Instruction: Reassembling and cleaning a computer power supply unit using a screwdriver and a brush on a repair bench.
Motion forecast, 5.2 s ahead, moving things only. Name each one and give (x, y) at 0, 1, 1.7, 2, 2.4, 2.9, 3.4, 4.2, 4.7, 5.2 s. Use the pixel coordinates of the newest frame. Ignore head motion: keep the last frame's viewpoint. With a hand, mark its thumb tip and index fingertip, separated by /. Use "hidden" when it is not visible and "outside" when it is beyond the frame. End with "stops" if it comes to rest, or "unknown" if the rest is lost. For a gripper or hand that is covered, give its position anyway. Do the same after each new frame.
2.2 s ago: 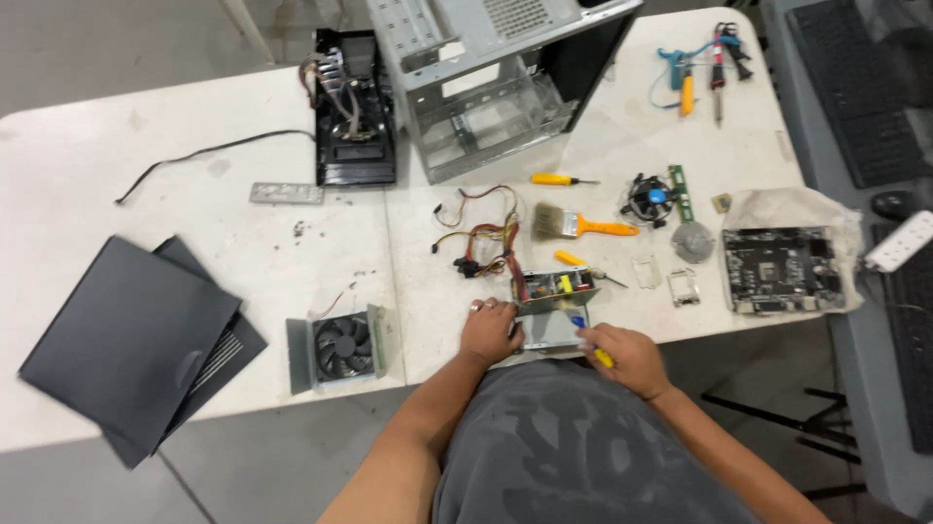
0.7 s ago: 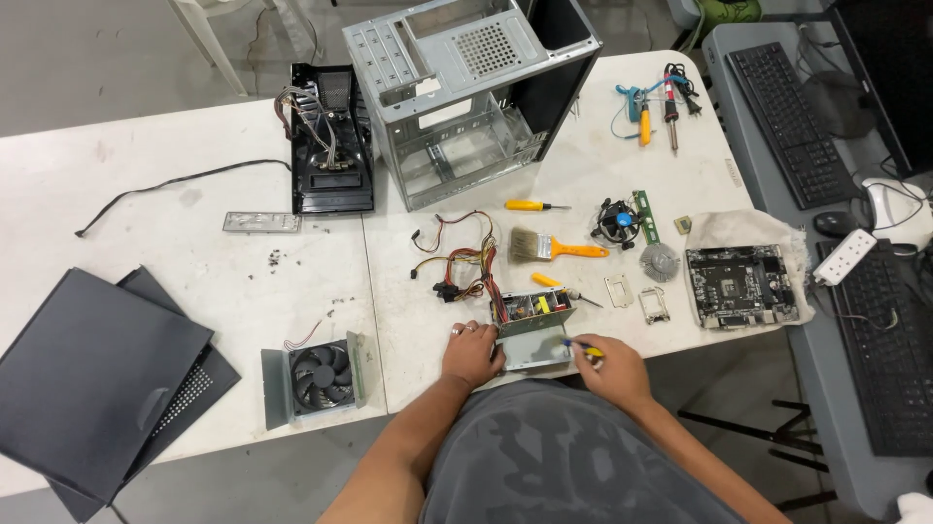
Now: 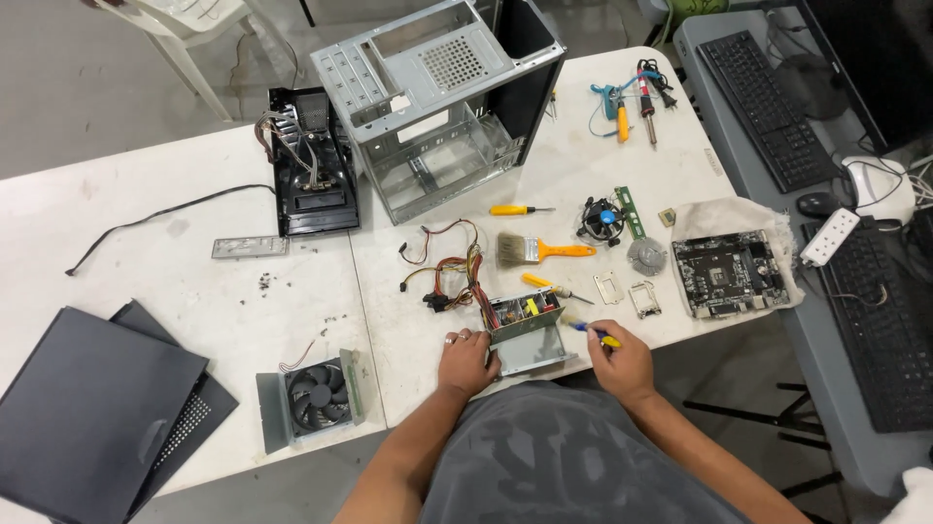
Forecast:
small blue and yellow paintbrush: (590, 330) (546, 345) (527, 356) (519, 358) (519, 357) (515, 357) (516, 359) (525, 357) (527, 361) (541, 356)
right hand: (590, 332)/(587, 328) (548, 356)/(544, 343) (528, 362)/(525, 351) (521, 371)/(515, 353) (521, 367)/(512, 353) (518, 367)/(508, 354) (512, 368)/(507, 357) (525, 367)/(522, 360) (527, 371)/(520, 365) (546, 368)/(536, 356)

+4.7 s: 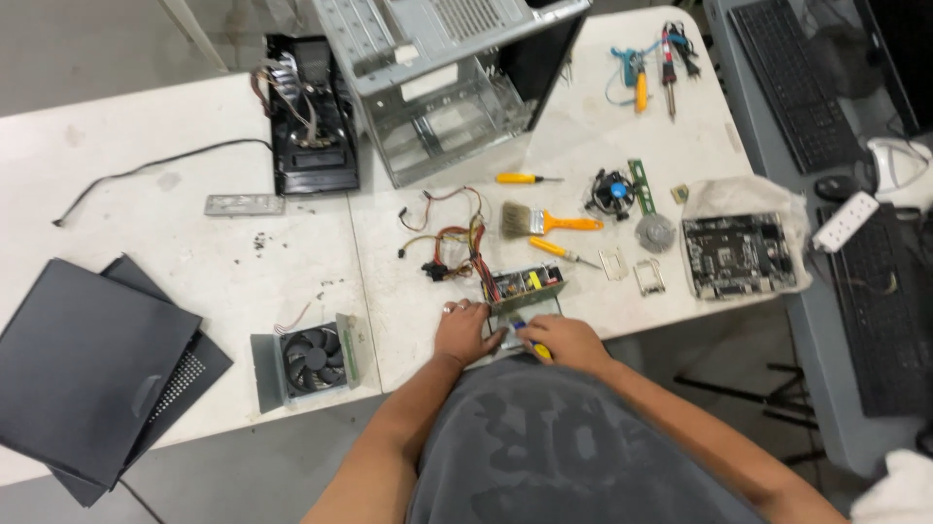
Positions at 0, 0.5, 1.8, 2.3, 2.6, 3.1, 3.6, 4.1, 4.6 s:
small blue and yellow paintbrush: (528, 335) (543, 329) (573, 324) (573, 327) (580, 318) (611, 296) (608, 301) (594, 300) (586, 287)
power supply circuit board with wires: (523, 284) (523, 284) (523, 284) (523, 284) (523, 284) (523, 284) (534, 293) (540, 320) (533, 319)
left hand: (503, 332)/(486, 315) (504, 332)/(488, 315) (504, 335)/(489, 318) (502, 330)/(488, 315) (501, 330)/(488, 314) (500, 334)/(485, 306) (519, 302)/(502, 302) (517, 328)/(491, 306) (515, 331)/(495, 304)
right hand: (527, 344)/(520, 338) (546, 342)/(537, 330) (572, 340)/(568, 333) (572, 337)/(568, 332) (582, 326)/(576, 320) (615, 296)/(605, 298) (603, 322)/(597, 299) (592, 339)/(589, 307) (540, 315)/(552, 289)

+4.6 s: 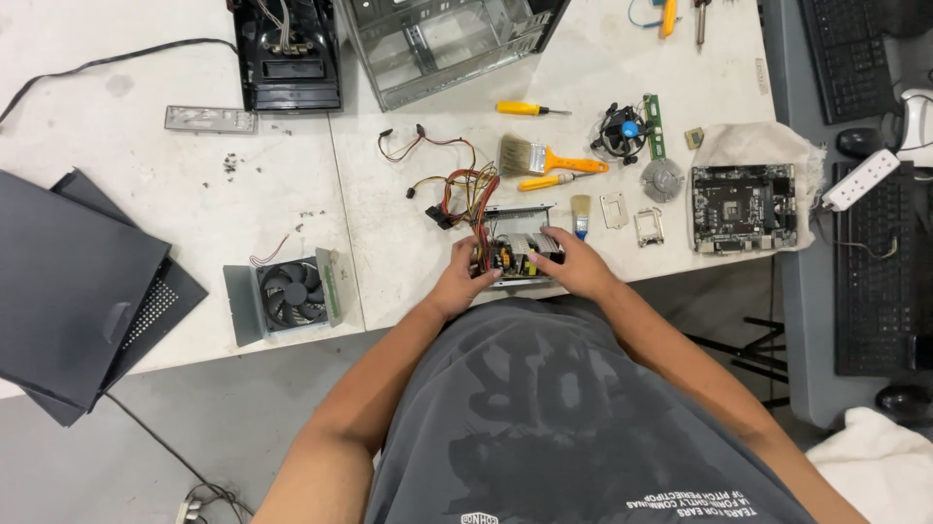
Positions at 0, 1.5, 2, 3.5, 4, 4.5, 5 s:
yellow screwdriver with white collar: (555, 179) (555, 179) (555, 179) (555, 179) (555, 179) (578, 165) (631, 208)
left hand: (500, 269)/(481, 240) (484, 253)/(483, 249) (481, 244)/(484, 243) (426, 263)/(433, 283) (430, 265)/(439, 268) (328, 245)/(330, 240) (286, 225)/(287, 230)
right hand: (527, 254)/(542, 228) (529, 261)/(536, 228) (527, 262)/(537, 232) (612, 244)/(610, 249) (575, 194)/(577, 185) (569, 179)/(580, 164) (626, 210)/(635, 201)

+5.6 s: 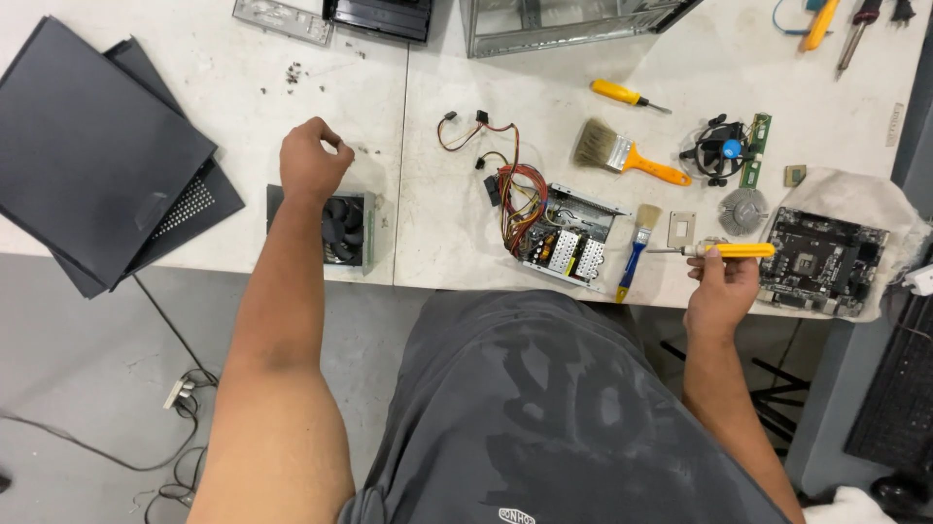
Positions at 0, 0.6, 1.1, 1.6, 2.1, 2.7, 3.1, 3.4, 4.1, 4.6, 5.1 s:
yellow screwdriver with white collar: (719, 250) (722, 237) (650, 271) (641, 276) (644, 278) (634, 272) (659, 272) (679, 280) (683, 285) (684, 250) (659, 255)
small screw: (343, 144) (458, 196) (517, 243) (528, 262) (559, 268) (562, 259) (574, 247) (595, 252) (627, 267) (625, 236) hidden
left hand: (337, 153)/(336, 147) (454, 198)/(454, 197) (510, 246)/(515, 244) (525, 264)/(528, 265) (556, 275)/(559, 269) (562, 269)/(564, 258) (565, 247)/(575, 241) (589, 252)/(594, 249) (622, 263)/(624, 262) (619, 236)/(622, 236) (597, 239)/(608, 241)
right hand: (716, 251)/(725, 247) (732, 237)/(737, 229) (676, 267)/(659, 261) (691, 282)/(649, 266) (690, 281)/(658, 272) (675, 277)/(646, 269) (713, 284)/(681, 268) (734, 291)/(699, 277) (722, 283)/(698, 281) (707, 249)/(698, 248) (674, 255)/(673, 252)

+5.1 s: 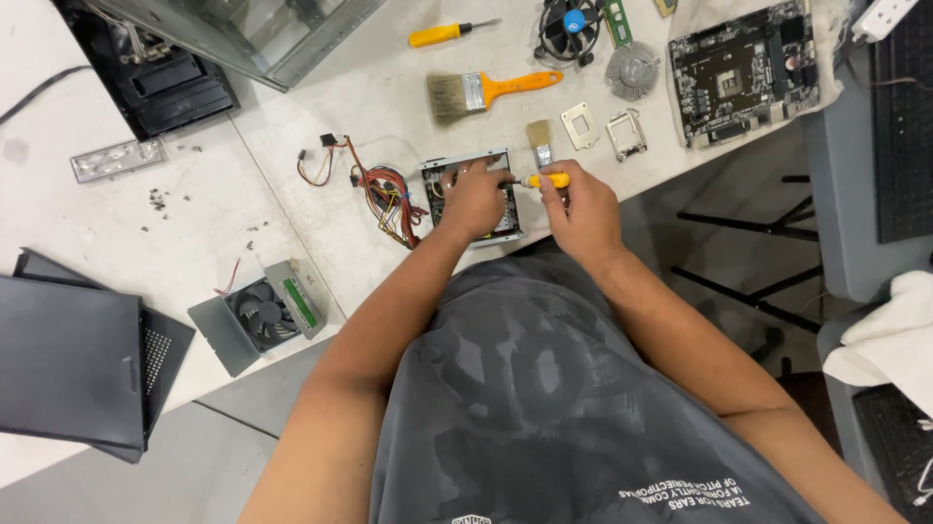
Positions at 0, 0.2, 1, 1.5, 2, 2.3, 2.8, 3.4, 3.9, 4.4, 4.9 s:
yellow screwdriver with white collar: (541, 180) (538, 181) (529, 172) (529, 168) (526, 168) (525, 172) (525, 173) (522, 172) (512, 171) stops
left hand: (494, 190)/(510, 182) (492, 185)/(507, 172) (492, 180)/(507, 170) (496, 204)/(496, 184) (509, 246)/(487, 184) (484, 184)/(487, 179) (474, 181)/(477, 189) (480, 181)/(485, 190) (481, 184)/(481, 191) (509, 170)/(511, 159) (508, 174)/(515, 157)
right hand: (545, 178)/(546, 174) (542, 178)/(543, 172) (524, 171)/(531, 164) (527, 168)/(533, 161) (517, 170)/(530, 163) (522, 176)/(534, 167) (521, 181)/(532, 167) (525, 184)/(531, 169) (506, 171)/(536, 180) (515, 178)/(522, 159) (520, 171)/(536, 167)

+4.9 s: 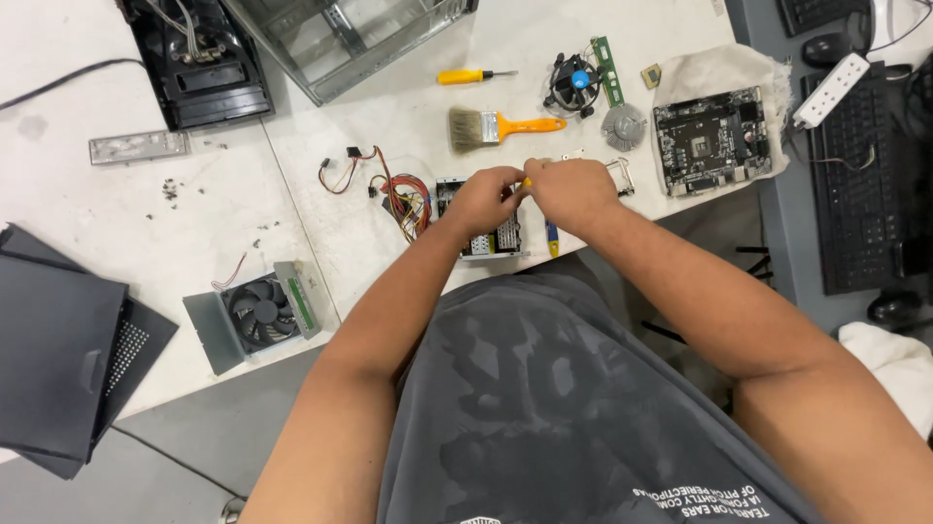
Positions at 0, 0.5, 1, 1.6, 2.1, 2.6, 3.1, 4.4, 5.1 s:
yellow screwdriver with white collar: (525, 183) (522, 184) (513, 197) (522, 192) (520, 188) (528, 178) (523, 184) (582, 177) (593, 197)
small screw: hidden hidden hidden hidden hidden hidden hidden (251, 235) (294, 196)
left hand: (523, 191)/(528, 179) (530, 207)/(532, 171) (532, 200)/(530, 187) (522, 189)/(533, 182) (529, 199)/(529, 182) (522, 186)/(526, 179) (523, 188)/(529, 188) (246, 238)/(250, 231) (297, 205)/(292, 201)
right hand: (535, 188)/(548, 186) (520, 181)/(542, 189) (515, 186)/(547, 205) (522, 190)/(532, 189) (516, 172)/(548, 193) (522, 183)/(545, 176) (523, 181)/(542, 187) (613, 157)/(604, 182) (636, 181)/(615, 190)

